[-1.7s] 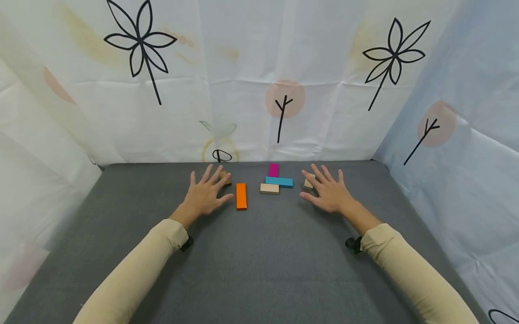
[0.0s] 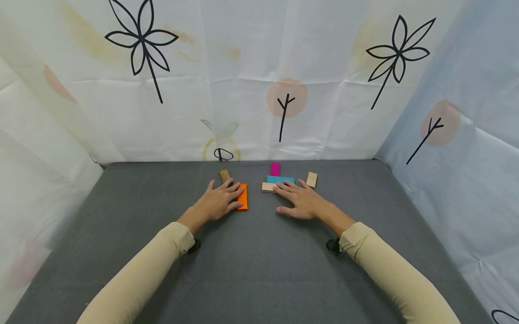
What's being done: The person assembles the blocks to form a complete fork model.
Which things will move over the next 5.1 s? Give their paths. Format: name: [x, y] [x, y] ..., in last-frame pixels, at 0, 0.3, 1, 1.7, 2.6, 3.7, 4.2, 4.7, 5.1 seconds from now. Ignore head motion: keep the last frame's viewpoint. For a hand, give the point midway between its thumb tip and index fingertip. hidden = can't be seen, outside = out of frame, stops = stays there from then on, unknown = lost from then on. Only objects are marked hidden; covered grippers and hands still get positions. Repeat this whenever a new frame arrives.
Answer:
long orange block: [242, 197] [242, 198] [243, 199] hidden [251, 197] [260, 200] [263, 200] [267, 203] [270, 205]
medium pale wooden block: [271, 187] [273, 190] [276, 195] [280, 205] [282, 208] [281, 219] [278, 226] [275, 230] [273, 232]

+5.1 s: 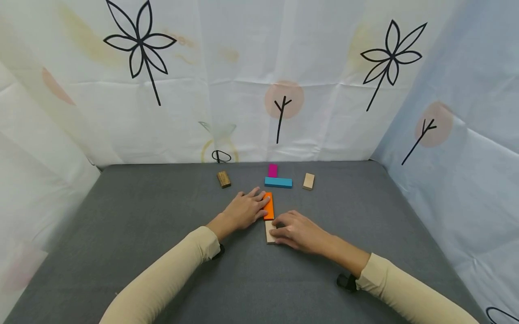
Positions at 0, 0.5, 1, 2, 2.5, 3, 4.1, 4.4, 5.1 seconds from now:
long blue block: [278, 182] [278, 182] [278, 182] [278, 182] [278, 182] [278, 182] [274, 184] [270, 187] [268, 190]
left hand: [268, 206] [268, 209] [268, 212] [268, 215] [265, 212] [265, 207] [267, 191] [262, 194] [256, 192]

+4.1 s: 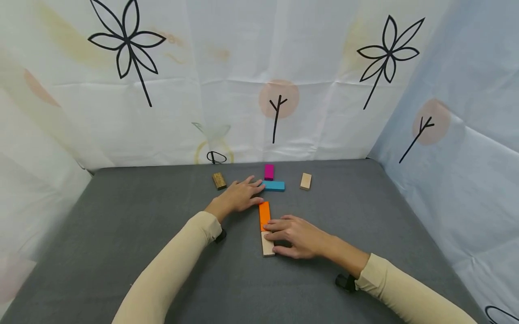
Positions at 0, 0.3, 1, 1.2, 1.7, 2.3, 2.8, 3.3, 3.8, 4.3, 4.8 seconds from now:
long blue block: [271, 185] [267, 188] [264, 191] [264, 191] [264, 196] stops
left hand: [264, 193] [259, 195] [253, 194] [253, 196] [253, 201] [254, 204] [255, 204] [254, 204] [251, 198] [221, 181] [217, 183]

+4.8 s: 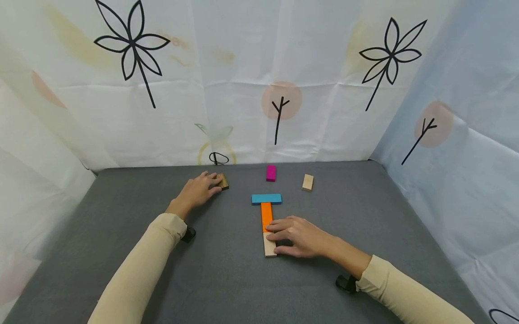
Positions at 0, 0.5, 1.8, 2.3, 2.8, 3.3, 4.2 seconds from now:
small brown wooden block: [222, 182] [223, 181] [246, 185] [249, 186] stops
left hand: [219, 184] [221, 184] [245, 188] stops

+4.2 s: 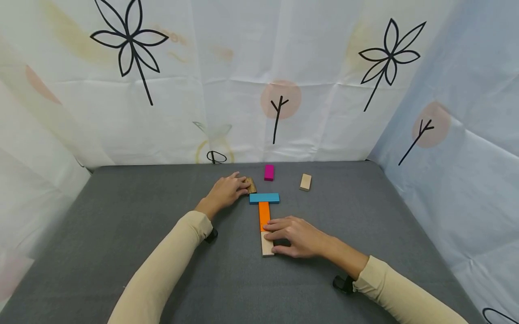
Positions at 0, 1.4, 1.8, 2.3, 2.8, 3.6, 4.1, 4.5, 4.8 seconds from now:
small magenta block: [269, 172] hidden [266, 176] [265, 179] [264, 181] stops

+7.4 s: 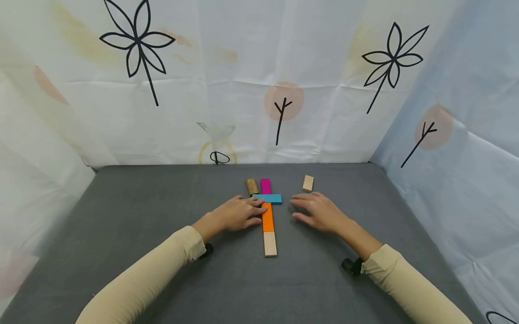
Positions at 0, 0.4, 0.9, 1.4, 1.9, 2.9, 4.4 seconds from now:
small pale wooden block: [308, 184] [308, 184] [308, 183] [308, 183] [303, 183] [286, 185] [279, 186]
right hand: [292, 211] [307, 190] [309, 185] [308, 185] [303, 185] [286, 188] [280, 188]

